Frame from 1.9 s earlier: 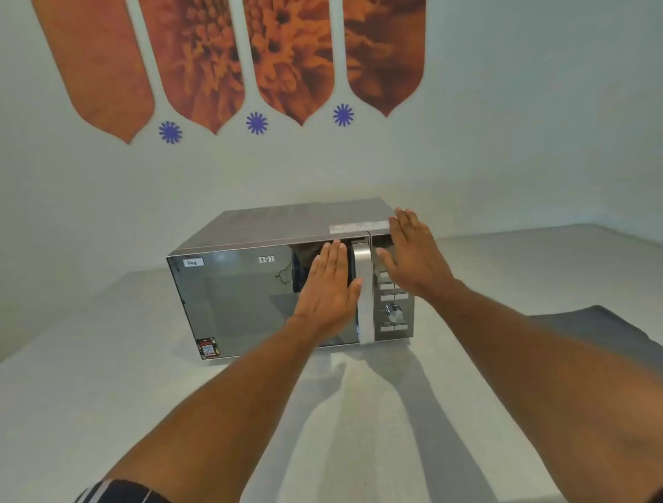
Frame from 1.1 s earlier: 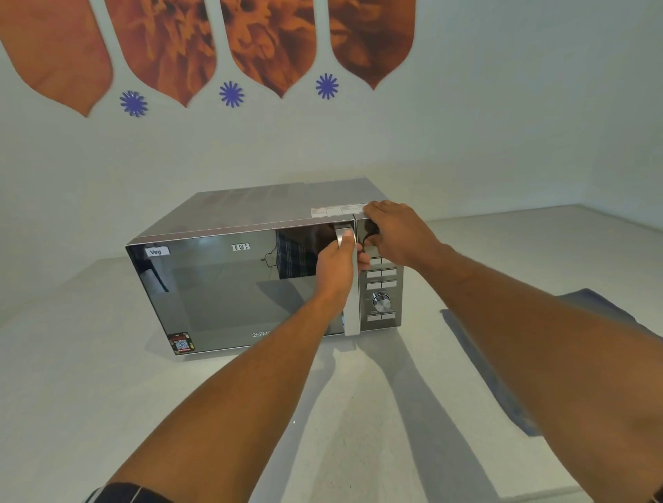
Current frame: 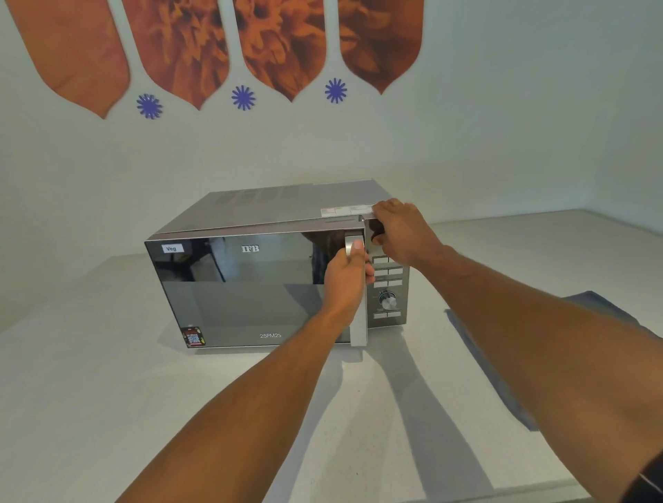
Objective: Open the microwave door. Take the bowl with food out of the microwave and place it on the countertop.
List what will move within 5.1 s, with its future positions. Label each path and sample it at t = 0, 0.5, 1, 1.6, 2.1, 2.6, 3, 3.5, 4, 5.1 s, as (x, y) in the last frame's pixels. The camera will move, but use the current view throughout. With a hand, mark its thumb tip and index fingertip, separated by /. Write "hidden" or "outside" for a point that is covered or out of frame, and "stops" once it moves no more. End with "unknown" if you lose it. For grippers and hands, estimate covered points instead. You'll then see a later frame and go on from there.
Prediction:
microwave door: (260, 290) (249, 307) (220, 341) (179, 361) (123, 367) stops
glass bowl with food: hidden hidden hidden (280, 269) (280, 269) (280, 269) (280, 269) (280, 272) (280, 281) (470, 330)
left hand: (354, 239)/(366, 254) (388, 307)/(388, 295) (416, 375)/(389, 330) (349, 385)/(317, 339) (295, 309)/(288, 293) (279, 273)/(271, 268) (263, 263)/(247, 267) (256, 264)/(266, 270) (253, 274)/(267, 272) (447, 329)/(458, 317)
right hand: (379, 241)/(376, 215) (379, 259)/(352, 236) (359, 287)/(331, 275) (338, 318)/(313, 304) (326, 298)/(316, 276) (304, 269)/(307, 259) (299, 258)/(307, 255) (291, 255)/(290, 264) (296, 265)/(289, 271) (504, 323)/(485, 322)

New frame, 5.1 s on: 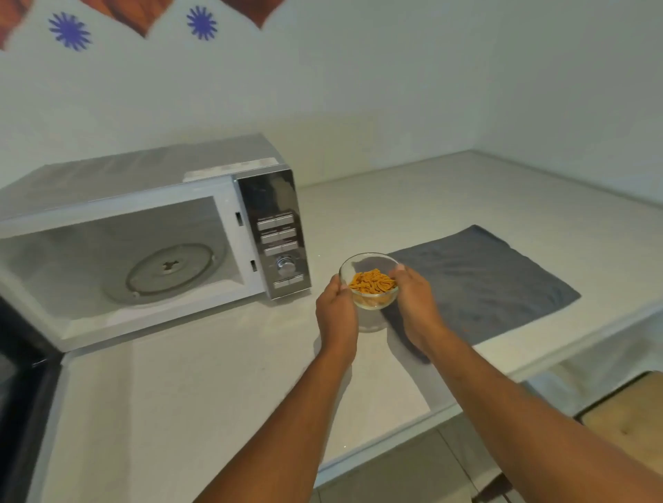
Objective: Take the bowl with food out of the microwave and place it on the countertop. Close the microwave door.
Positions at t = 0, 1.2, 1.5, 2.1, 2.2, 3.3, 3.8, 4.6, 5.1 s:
microwave door: (21, 399) (21, 399) (21, 399) (21, 399) (21, 399) (95, 340) (128, 300) (147, 274) (149, 272)
glass bowl with food: (371, 281) (427, 269) (434, 271) stops
left hand: (346, 286)/(356, 271) (389, 265)/(397, 260) (329, 282)/(329, 273) (68, 414)/(45, 379) (44, 438)/(25, 397) (225, 404)/(228, 385) (169, 325)/(171, 309) (228, 225)/(228, 220) (229, 217)/(228, 214)
right hand: (399, 269)/(383, 271) (447, 246)/(447, 240) (364, 271)/(358, 264) (54, 360)/(45, 339) outside (15, 304)/outside (231, 249)/(211, 243) (247, 260)/(247, 256) (248, 254)/(249, 247)

